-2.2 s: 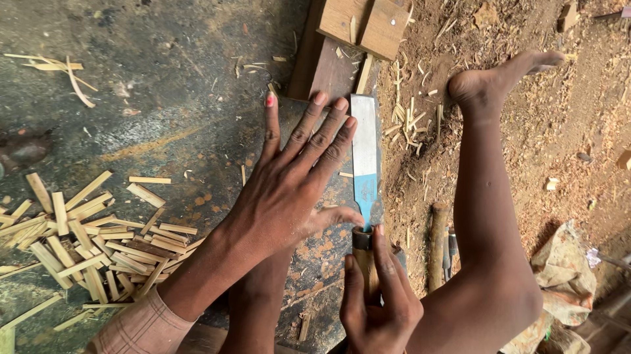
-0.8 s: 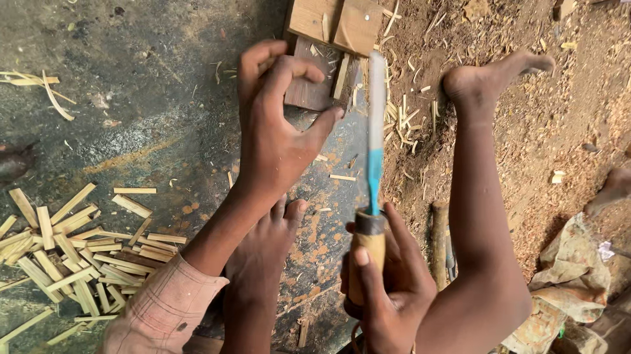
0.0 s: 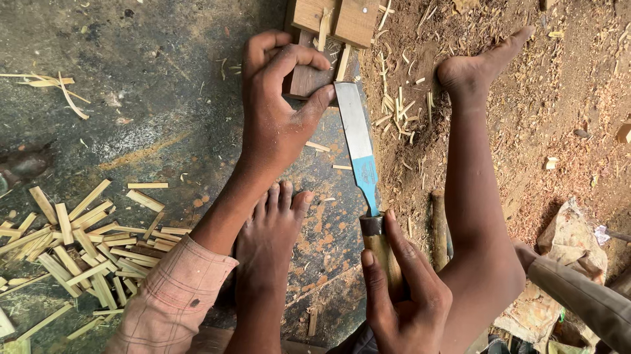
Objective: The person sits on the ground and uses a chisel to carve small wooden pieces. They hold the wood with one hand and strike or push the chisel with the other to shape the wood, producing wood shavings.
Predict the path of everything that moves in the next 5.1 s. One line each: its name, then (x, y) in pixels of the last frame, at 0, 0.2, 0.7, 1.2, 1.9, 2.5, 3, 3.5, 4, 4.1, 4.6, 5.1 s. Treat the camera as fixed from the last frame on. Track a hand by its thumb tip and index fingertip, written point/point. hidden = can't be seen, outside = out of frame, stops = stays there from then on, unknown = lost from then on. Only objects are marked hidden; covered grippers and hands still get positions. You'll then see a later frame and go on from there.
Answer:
blue chisel with wooden handle: (367, 183) (368, 176) (359, 172) (343, 173) (430, 169) (370, 177) (358, 183) (348, 180) (338, 148) (337, 151) (349, 180) (356, 172)
small wooden strip: (343, 62) (343, 62) (343, 62) (343, 62) (340, 64) (348, 68) (337, 66) (332, 68) (335, 57) (333, 61) (321, 72) (325, 67)
left hand: (331, 90)/(320, 69) (330, 83)/(317, 69) (325, 72)/(309, 66) (322, 86)/(309, 71) (322, 91)/(329, 71) (334, 87)/(329, 81) (325, 85)/(317, 89) (318, 84)/(314, 89) (312, 86)/(310, 87) (314, 88)/(310, 89) (321, 95)/(320, 86) (318, 89)/(317, 83)
right hand: (369, 254)/(394, 212) (383, 230)/(413, 194) (364, 234)/(392, 198) (333, 229)/(360, 196) (395, 237)/(434, 202) (360, 237)/(390, 204) (356, 252)/(381, 213) (340, 240)/(368, 206) (326, 203)/(354, 167) (327, 212)/(357, 178) (340, 236)/(366, 203) (350, 234)/(377, 199)

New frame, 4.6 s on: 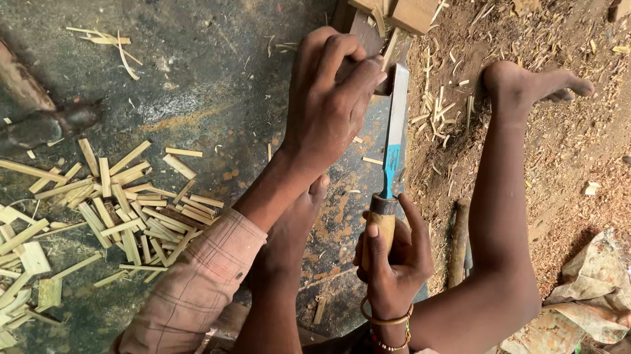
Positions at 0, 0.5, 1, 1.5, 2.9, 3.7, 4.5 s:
blue chisel with wooden handle: (390, 169) (400, 162) (406, 167) (389, 163) (394, 159) (398, 196) (349, 199)
small wooden strip: (389, 48) (393, 43) (392, 41) (396, 40) (390, 36) (390, 42) (408, 153)
left hand: (378, 76)/(379, 66) (376, 69)/(377, 62) (378, 64)/(377, 57) (376, 65)/(373, 60) (375, 64)/(369, 57) (382, 72)/(388, 63) (411, 163)/(412, 151)
right hand: (374, 225)/(404, 196) (385, 224)/(417, 193) (395, 234)/(427, 195) (369, 224)/(404, 191) (383, 224)/(414, 190) (375, 257)/(409, 230) (332, 240)/(352, 222)

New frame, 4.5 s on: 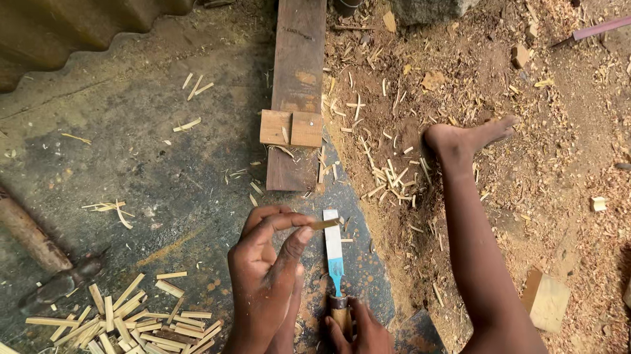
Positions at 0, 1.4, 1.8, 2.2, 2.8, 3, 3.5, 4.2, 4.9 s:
blue chisel with wooden handle: (336, 275) (302, 276) stops
small wooden strip: (324, 224) (336, 282) hidden hidden hidden hidden hidden hidden hidden
small wooden strip: hidden hidden hidden hidden hidden hidden hidden (278, 233) (300, 167)
left hand: (305, 233)/(308, 224) (321, 288)/(327, 286) (278, 293)/(283, 287) (186, 331)/(183, 318) (255, 283)/(254, 260) (255, 283)/(250, 285) (280, 280)/(267, 277) (264, 232)/(263, 204) (293, 166)/(289, 162)
right hand: (330, 320)/(348, 297) (341, 289)/(340, 272) (387, 241)/(403, 216) (331, 256)/(333, 238) (313, 274)/(313, 263) (346, 260)/(348, 254) (434, 200)/(431, 214) outside outside

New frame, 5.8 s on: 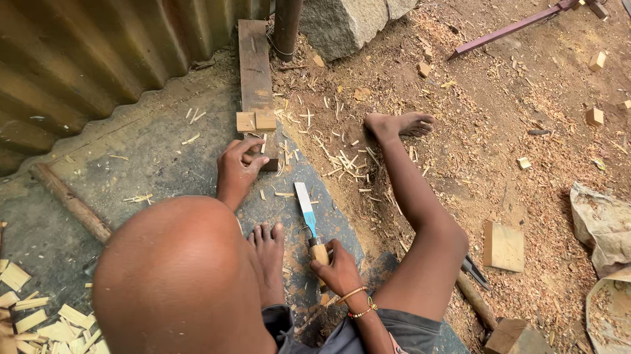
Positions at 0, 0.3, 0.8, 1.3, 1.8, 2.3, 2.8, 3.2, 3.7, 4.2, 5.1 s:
blue chisel with wooden handle: (312, 226) (338, 221) (310, 203) (293, 171) (285, 166) (282, 165) (280, 168) (284, 168) (280, 167) (262, 159) (248, 160)
small wooden strip: (264, 144) (268, 153) (265, 156) (266, 134) (263, 128) stops
left hand: (265, 160)/(264, 143) (154, 173)/(153, 160) (261, 166)/(259, 155) (262, 143)/(262, 142) (262, 140)/(261, 136) (259, 142)/(258, 139) (259, 141)/(258, 135) (260, 142)/(259, 136) (260, 141)/(258, 140) (260, 143)/(256, 141) (258, 146)/(255, 144)
right hand: (315, 262)/(328, 252) (332, 254)/(341, 243) (314, 242)/(327, 208) (306, 218)/(318, 191) (301, 215)/(311, 188) (300, 214)/(308, 187) (301, 217)/(308, 188) (302, 216)/(311, 189) (301, 217)/(308, 189) (296, 211)/(297, 180) (280, 203)/(286, 178)

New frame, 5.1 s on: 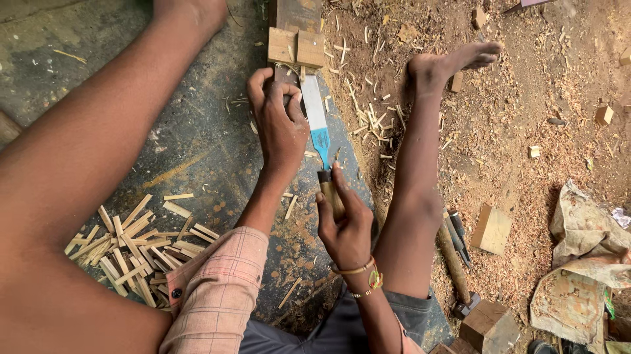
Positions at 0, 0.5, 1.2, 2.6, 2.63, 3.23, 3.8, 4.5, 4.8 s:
blue chisel with wooden handle: (321, 148) (342, 154) (331, 159) (318, 147) (317, 146) (359, 144) (333, 153) (336, 156) (338, 148)
right hand: (320, 191)/(336, 160) (338, 212)/(357, 178) (334, 209)/(346, 173) (318, 191)/(333, 161) (316, 187)/(331, 157) (360, 200)/(370, 166) (345, 200)/(349, 171) (352, 202)/(354, 173) (358, 190)/(361, 162)

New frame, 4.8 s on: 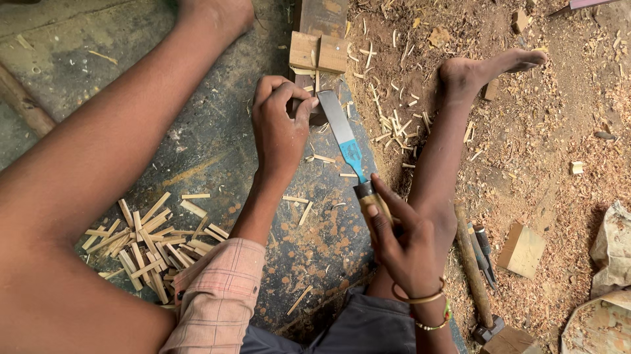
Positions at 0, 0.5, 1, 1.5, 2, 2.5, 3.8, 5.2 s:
blue chisel with wooden handle: (353, 159) (347, 159) (336, 148) (380, 171) (410, 193) (415, 191) (410, 190) (407, 180)
small wooden strip: (317, 83) (313, 83) (317, 72) (314, 82) (389, 120) (414, 136) (197, 157) (208, 168)
left hand: (312, 101)/(303, 101) (308, 99)/(300, 103) (312, 105)/(303, 103) (318, 101)/(308, 94) (378, 126)/(373, 118) (400, 145)/(399, 138) (182, 182)/(186, 180) (233, 218)/(239, 209)
right hand: (371, 205)/(376, 175) (361, 204)/(368, 174) (347, 197)/(357, 168) (383, 218)/(393, 190) (408, 230)/(414, 205) (411, 228)/(417, 203) (410, 225)/(414, 200) (405, 216)/(410, 190)

